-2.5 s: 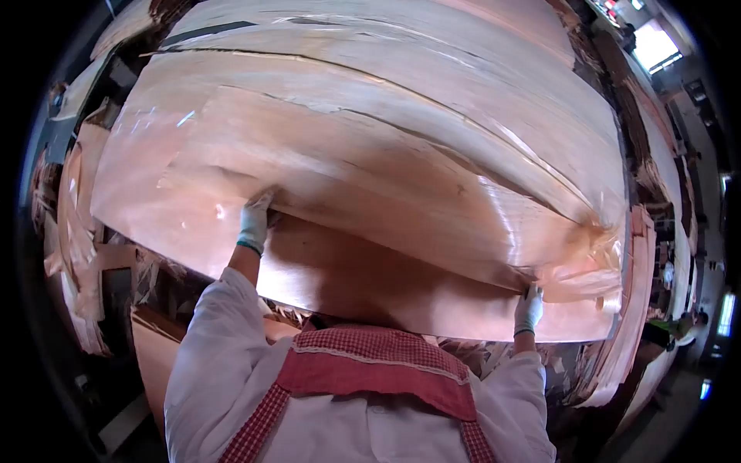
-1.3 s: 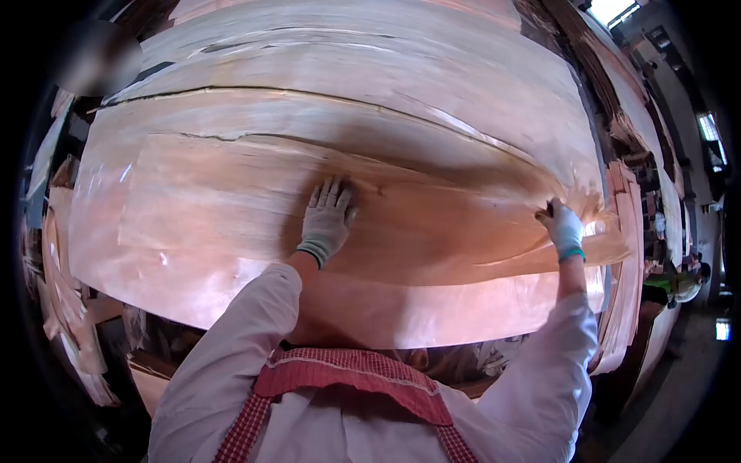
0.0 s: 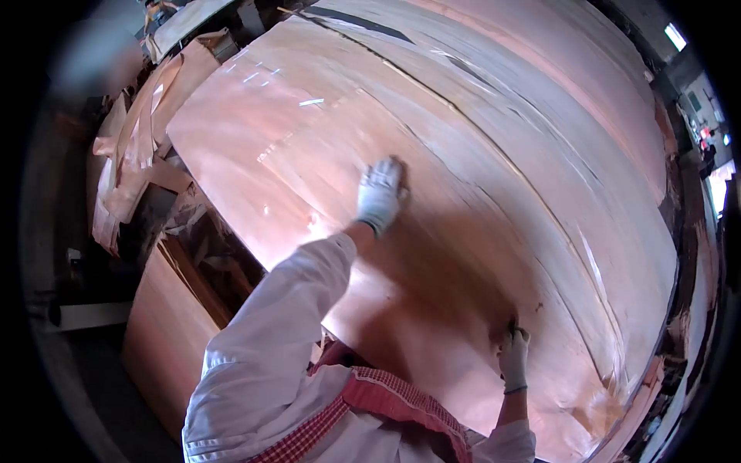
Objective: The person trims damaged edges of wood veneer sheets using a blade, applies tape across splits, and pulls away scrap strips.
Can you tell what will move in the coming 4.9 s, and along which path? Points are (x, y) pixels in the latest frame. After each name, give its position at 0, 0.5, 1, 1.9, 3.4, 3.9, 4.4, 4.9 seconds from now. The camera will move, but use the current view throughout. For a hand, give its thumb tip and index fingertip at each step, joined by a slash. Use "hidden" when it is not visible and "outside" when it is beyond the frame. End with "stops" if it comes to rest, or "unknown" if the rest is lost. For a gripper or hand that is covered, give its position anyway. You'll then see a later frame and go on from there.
dark trimming blade: (512, 328) (368, 145) (399, 241) (532, 366) (397, 142) (527, 268) (566, 355) (603, 367)
thin tan veneer patch sheet: (423, 237) (417, 272) (417, 272) (417, 272) (417, 272) (417, 272) (417, 272) (549, 350)
left hand: (405, 190)/(397, 162) (342, 130)/(344, 114) (343, 129)/(347, 115) (511, 299)/(519, 284) (358, 138)/(352, 111) (480, 212)/(481, 193) (557, 368)/(569, 356) (557, 374)/(565, 361)
right hand: (508, 334)/(510, 329) (367, 159)/(373, 162) (398, 254)/(405, 250) (532, 374)/(533, 376) (410, 150)/(410, 149) (530, 275)/(534, 275) (569, 364)/(571, 363) (597, 371)/(606, 365)

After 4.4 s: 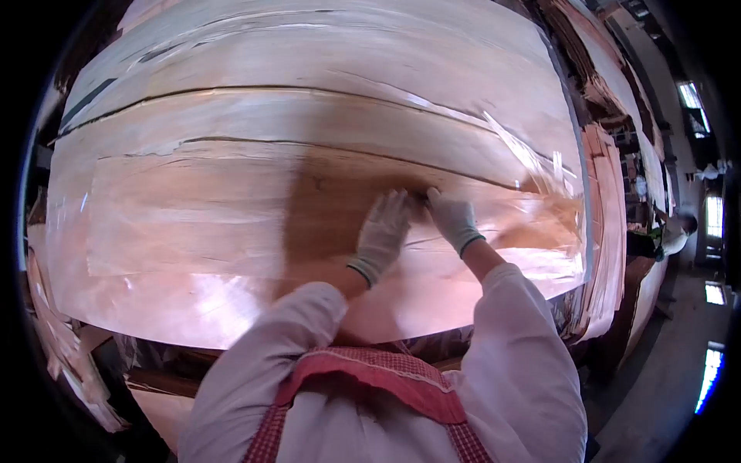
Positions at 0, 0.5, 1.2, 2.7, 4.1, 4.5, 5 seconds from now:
dark trimming blade: (421, 198) (491, 177) (436, 356) (327, 253) (396, 369) (286, 361) (77, 298)
thin tan veneer patch sheet: (330, 214) (349, 210) (331, 214) (197, 190) stops
long tan veneer offcut: hidden (534, 216) (436, 330) (278, 307) (252, 416) hidden hidden
left hand: (404, 226)/(408, 201) (416, 231)/(415, 208) (415, 232)/(414, 208) (233, 381)/(227, 370) (179, 387)/(184, 372) unknown
right hand: (435, 205)/(438, 202) (486, 187)/(494, 173) (426, 371)/(428, 346) (319, 267)/(318, 237) (398, 360)/(397, 342) (272, 337)/(268, 320) (68, 278)/(67, 255)

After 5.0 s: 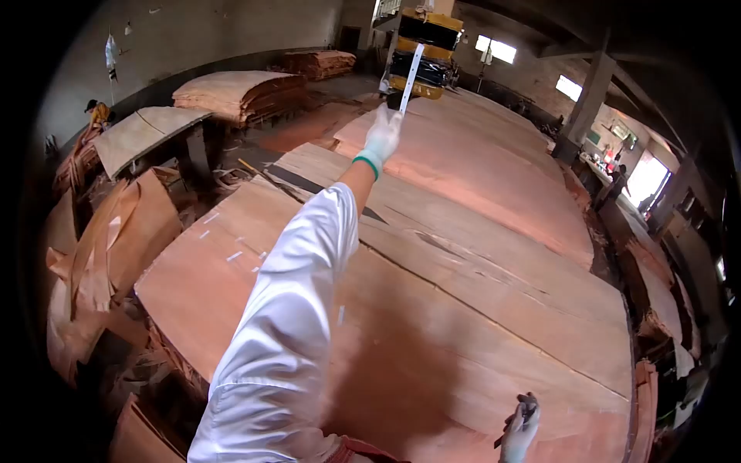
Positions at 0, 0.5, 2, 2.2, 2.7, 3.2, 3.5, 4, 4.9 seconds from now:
dark trimming blade: (518, 419) (400, 314) (283, 419) (288, 437) (384, 199) (442, 163) (480, 165) (523, 119) (500, 118)
white paper tape strip: (411, 79) (397, 87) (388, 98) (383, 106) (356, 183) (418, 215) (475, 168) (518, 194) (473, 186)
left hand: (397, 114)/(384, 105) (384, 126)/(381, 122) (378, 129)/(380, 129) (375, 137)/(380, 140) (334, 279)/(343, 273) (425, 457)/(466, 426) outside unknown
right hand: (518, 405)/(528, 392) (381, 318)/(388, 303) (258, 419)/(253, 405) (273, 445)/(267, 435) (370, 148)/(372, 156) (430, 161)/(431, 167) (472, 167)/(476, 167) (519, 125)/(525, 120) (482, 117)/(484, 128)

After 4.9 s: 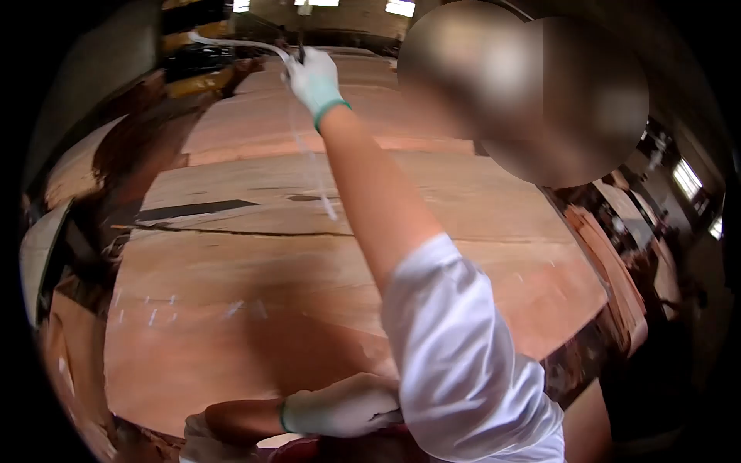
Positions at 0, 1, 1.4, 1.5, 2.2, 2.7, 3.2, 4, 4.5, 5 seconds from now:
dark trimming blade: (301, 54) (249, 255) (291, 307) (296, 318) (325, 369) (329, 341) (426, 383) (512, 338) (553, 322) (546, 288)
white paper tape strip: (299, 127) (228, 215) (271, 279) (274, 291) (307, 359) (317, 342) (418, 358) (486, 358) (530, 342) (542, 320)
left hand: (406, 415)/(421, 409) (211, 141)/(226, 142) (212, 241)/(232, 225) (237, 254)/(250, 237) (277, 317)/(276, 315) (295, 302)/(289, 292) (406, 310)/(402, 297) (488, 338)/(488, 323) (504, 323)/(505, 315) (539, 294)/(543, 287)
right hand: (283, 62)/(290, 71) (232, 223)/(230, 231) (275, 277)/(270, 283) (279, 288)/(275, 292) (317, 367)/(318, 370) (324, 338)/(325, 341) (421, 360)/(419, 364) (501, 325)/(499, 327) (547, 317)/(545, 317) (545, 292)/(546, 293)

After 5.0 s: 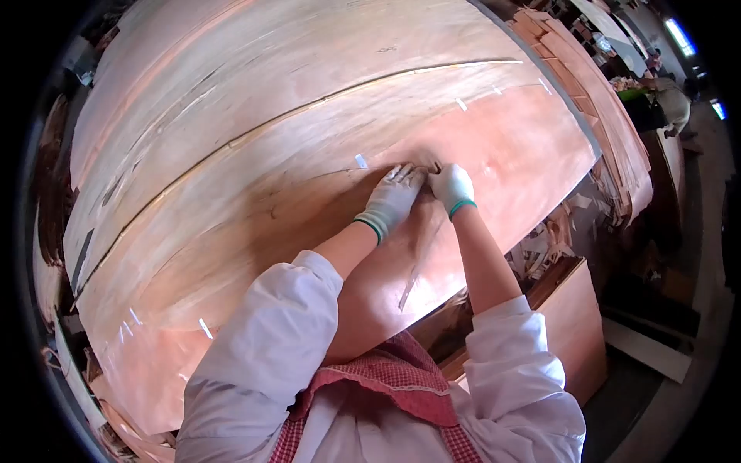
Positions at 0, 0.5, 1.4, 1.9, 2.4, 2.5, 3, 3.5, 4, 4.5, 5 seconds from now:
dark trimming blade: (438, 169) (484, 207) (221, 297) (242, 237) (302, 215) (300, 190) (366, 164) (405, 222) (387, 257) (417, 298) (444, 334)
large pink veneer sheet: (324, 243) (324, 243) (324, 243) (324, 243) (324, 243) (324, 243) (324, 243) (324, 243) (324, 243) (267, 304) (238, 337)
white paper tape strip: (426, 245) (474, 190) (201, 273) (233, 230) (295, 227) (305, 228) (358, 170) (398, 224) (361, 250) stops
left hand: (410, 193)/(422, 172) (401, 208)/(408, 186) (167, 252)/(165, 250) (186, 249)/(178, 234) (265, 218)/(261, 195) (277, 218)/(272, 194) (342, 190)/(345, 168) (375, 237)/(383, 217) (314, 242)/(317, 221) (276, 382)/(261, 360) (287, 398)/(278, 385)
right hand: (432, 179)/(439, 178) (469, 204)/(470, 197) (201, 284)/(207, 288) (222, 236)/(230, 236) (274, 195)/(282, 198) (293, 195)/(303, 192) (358, 172)/(370, 174) (394, 224)/(402, 229) (384, 266)/(399, 258) (431, 324)/(427, 313) (445, 311)/(437, 308)

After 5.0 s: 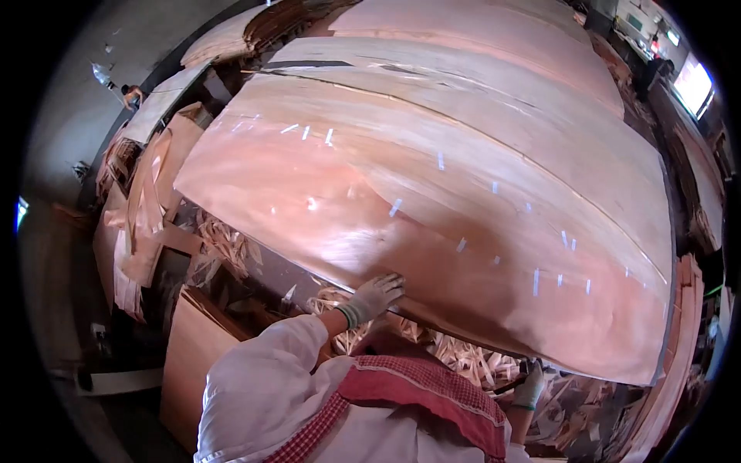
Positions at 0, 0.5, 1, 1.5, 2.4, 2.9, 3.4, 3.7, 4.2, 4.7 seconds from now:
dark trimming blade: (519, 376) (497, 339) (502, 249) (498, 277) (535, 278) (553, 279) (489, 269) (443, 262) hidden hidden
thin tan veneer patch sheet: (463, 214) (468, 213) hidden hidden hidden hidden hidden hidden (417, 187) (417, 187)
large pink veneer sheet: (423, 237) (431, 222) (448, 176) (453, 172) (480, 153) (475, 147) (472, 150) (478, 164) (408, 234) (408, 234)
orange veneer scrap strip: hidden hidden (473, 228) (457, 247) (470, 236) (461, 218) (437, 237) (399, 296) (413, 333) (409, 330)
left hand: (392, 305)/(400, 291) (403, 244)/(407, 238) (412, 177)/(417, 165) (407, 160)/(415, 152) (426, 123)/(434, 113) (429, 122)/(435, 112) (428, 134)/(435, 123) (416, 149)/(425, 137) (375, 289)/(386, 274) (339, 293)/(341, 286)
right hand: (538, 360)/(533, 356) (493, 338)/(487, 342) (498, 255)/(500, 256) (495, 278)/(499, 279) (586, 256)/(583, 263) (550, 260)/(547, 267) (479, 239)/(483, 241) (449, 287)/(448, 282) (522, 385)/(520, 387) (550, 365)/(539, 364)

